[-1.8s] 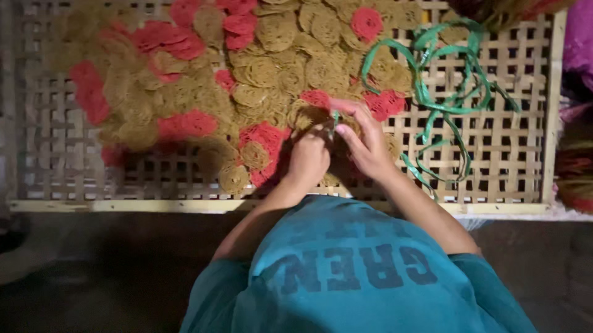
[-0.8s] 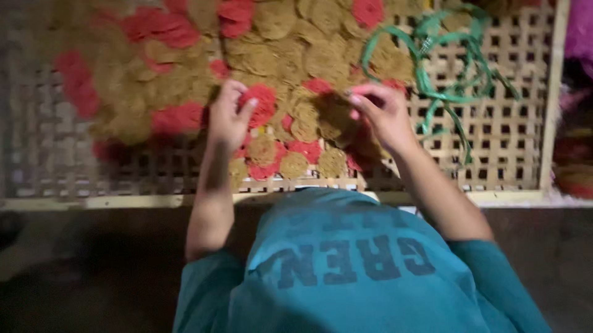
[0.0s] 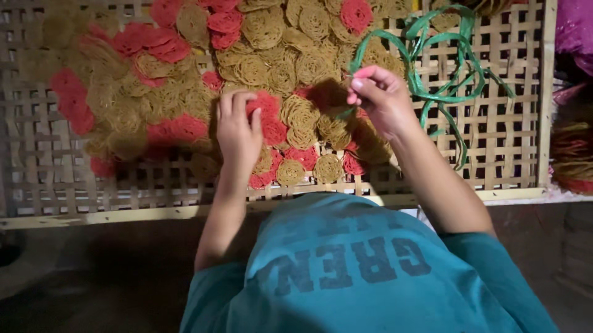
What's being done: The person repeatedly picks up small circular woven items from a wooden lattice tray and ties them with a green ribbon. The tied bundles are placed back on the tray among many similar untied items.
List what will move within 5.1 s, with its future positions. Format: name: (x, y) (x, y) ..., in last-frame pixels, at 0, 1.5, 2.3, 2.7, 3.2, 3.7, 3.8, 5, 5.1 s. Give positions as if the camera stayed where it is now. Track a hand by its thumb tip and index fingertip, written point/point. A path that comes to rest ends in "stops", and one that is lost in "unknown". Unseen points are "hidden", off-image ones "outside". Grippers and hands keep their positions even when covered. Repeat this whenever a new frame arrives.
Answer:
green ribbon strung with woven discs: (339, 130) (333, 132) (333, 132) (334, 130) (330, 128) (329, 137) (330, 139) (323, 146) (323, 147)
tan woven disc: hidden hidden hidden (217, 72) (287, 95) (300, 107) (301, 109) (293, 109) (295, 110)
left hand: (257, 107)/(252, 97) (305, 123)/(310, 126) (320, 129)/(320, 125) (249, 73)/(228, 60) (277, 100)/(274, 84) (296, 118)/(294, 99) (296, 118)/(294, 100) (280, 117)/(284, 104) (282, 117)/(285, 103)
right hand: (355, 81)/(356, 77) (354, 150)/(341, 132) (332, 107)/(322, 102) (341, 100)/(328, 85) (321, 108)/(318, 99) (317, 113)/(321, 108) (317, 113)/(320, 108) (310, 120)/(312, 115) (311, 121)/(313, 116)

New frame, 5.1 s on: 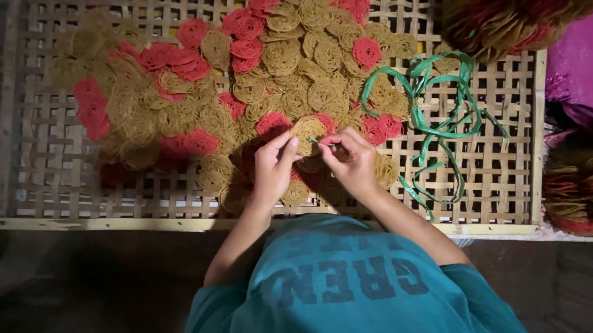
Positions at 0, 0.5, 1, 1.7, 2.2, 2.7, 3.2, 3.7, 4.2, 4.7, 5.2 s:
green ribbon strung with woven discs: (332, 172) (332, 173) (333, 173) (338, 154) (346, 145) (334, 154) (332, 166) (334, 158) (334, 151) (333, 152) (322, 164)
tan woven disc: (308, 135) (312, 134) (316, 142) (334, 146) hidden hidden hidden hidden hidden hidden hidden
tan woven disc: hidden hidden hidden (245, 89) (244, 82) (299, 117) (318, 130) (323, 145) (326, 148) hidden hidden
red woven disc: (246, 59) (246, 59) (246, 59) (246, 59) (246, 59) (246, 59) (246, 59) (246, 59) (246, 59) (259, 83) (296, 123)
left hand: (295, 141)/(298, 127) (306, 146)/(304, 129) (310, 144)/(315, 134) (320, 117)/(321, 118) (240, 99)/(252, 81) (286, 115)/(286, 109) (308, 132)/(308, 122) (315, 132)/(316, 126) (305, 85)/(315, 60) (255, 83)/(252, 67) (292, 132)/(285, 107)
right hand: (322, 146)/(325, 142) (322, 145)/(326, 139) (324, 144)/(329, 141) (349, 142)/(343, 129) (366, 124)/(364, 120) (328, 133)/(327, 127) (325, 141)/(328, 133) (333, 143)/(332, 129) (356, 120)/(353, 121) (332, 131)/(332, 128) (320, 137)/(320, 133)

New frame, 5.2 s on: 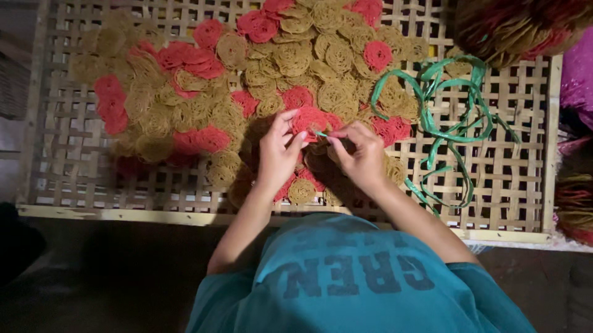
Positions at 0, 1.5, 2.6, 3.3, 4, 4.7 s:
green ribbon strung with woven discs: (334, 165) (350, 161) (343, 155) (348, 155) (358, 155) (393, 151)
red woven disc: (309, 124) (348, 153) (342, 151) (344, 148) hidden hidden
red woven disc: (297, 99) (297, 99) (327, 125) (347, 127) (335, 145) (376, 145)
left hand: (305, 133)/(299, 109) (339, 118)/(349, 112) (309, 132)/(325, 120) (328, 132)/(338, 127) (324, 139)/(333, 137) (369, 116)/(377, 131)
right hand: (332, 139)/(333, 134) (356, 135)/(352, 135) (340, 136)/(343, 133) (357, 138)/(360, 125) (404, 167)/(406, 152) (443, 163)/(444, 164)

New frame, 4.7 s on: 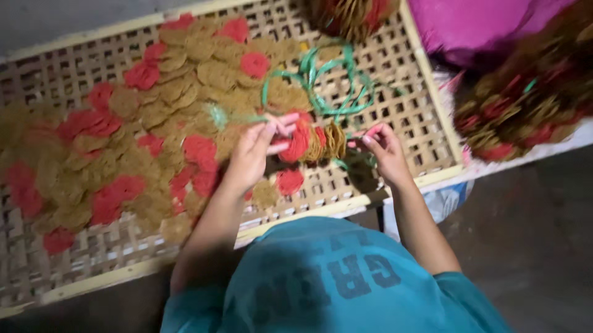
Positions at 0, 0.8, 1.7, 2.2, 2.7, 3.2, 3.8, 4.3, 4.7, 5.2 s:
green ribbon strung with woven discs: (315, 142) (328, 155) (358, 156) (355, 156) (356, 147) (351, 139) stops
tan woven disc: hidden hidden hidden (157, 145) (260, 136) (277, 138) (282, 143) (285, 149) (312, 160) (305, 160)
left hand: (272, 120)/(286, 130) (257, 164)/(259, 158) (30, 170)/(21, 166) (173, 140)/(137, 127) (249, 138)/(258, 124) (270, 147)/(278, 137) (273, 160)/(277, 139) (278, 149)/(279, 143) (277, 141)/(277, 141) (226, 144)/(215, 143)
right hand: (367, 135)/(368, 136) (266, 165)/(255, 141) (298, 155)/(295, 152) (284, 149)/(283, 147) (294, 142)/(293, 139) (288, 141)/(287, 137) (290, 141)/(288, 136) (291, 150)/(293, 130) (331, 158)/(321, 155) (305, 143)/(306, 144)

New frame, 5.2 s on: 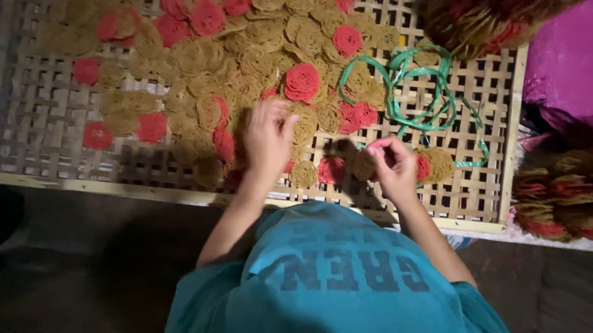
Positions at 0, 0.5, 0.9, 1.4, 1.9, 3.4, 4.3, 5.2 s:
tan woven disc: (300, 125) (322, 124) (339, 136) (347, 148) (366, 170) hidden hidden hidden
tan woven disc: hidden hidden hidden hidden hidden (314, 150) (336, 141) (343, 150)
left hand: (298, 117)/(287, 110) (308, 120)/(307, 119) (327, 130)/(325, 132) (336, 144)/(344, 137) (353, 141)/(357, 138) (304, 144)/(307, 133) (329, 152)/(329, 123) (332, 150)/(335, 144)
right hand: (371, 149)/(372, 150) (347, 143)/(350, 141) (344, 148)/(348, 144) (346, 147)/(355, 147) (378, 175)/(375, 168) (358, 157)/(359, 152) (346, 151)/(349, 148) (349, 155)/(352, 148)

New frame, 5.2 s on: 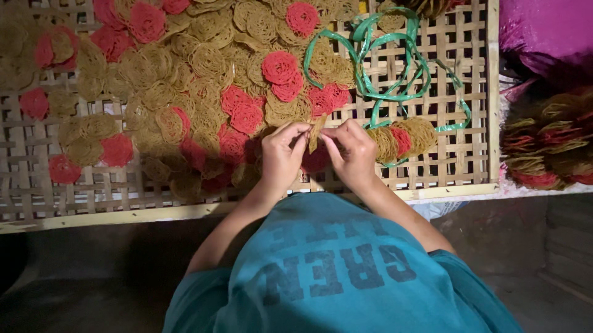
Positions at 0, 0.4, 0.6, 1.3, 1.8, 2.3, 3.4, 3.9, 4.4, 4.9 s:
green ribbon strung with woven discs: (397, 141) (402, 137) (401, 137) (394, 139) (377, 143) (374, 139) (380, 147) (382, 138) (385, 147) (392, 144)
tan woven disc: (316, 133) (334, 143) (344, 146) (338, 148) (335, 149) (332, 146) hidden hidden hidden hidden
tan woven disc: hidden hidden hidden hidden hidden hidden (148, 55) (167, 56) (283, 128) (309, 132)
left hand: (305, 135)/(307, 128) (327, 131)/(328, 126) (330, 135)/(332, 130) (327, 151)/(329, 131) (310, 146)/(323, 149) (309, 145)/(321, 146) (155, 54)/(117, 43) (178, 63)/(156, 57) (277, 129)/(282, 104) (306, 145)/(314, 111)
right hand: (323, 137)/(324, 130) (344, 140)/(342, 127) (357, 143)/(349, 134) (322, 144)/(316, 142) (354, 178)/(350, 152) (346, 177)/(341, 152) (339, 135)/(324, 136) (335, 122)/(328, 127) (316, 140)/(317, 132) (313, 139)/(322, 135)

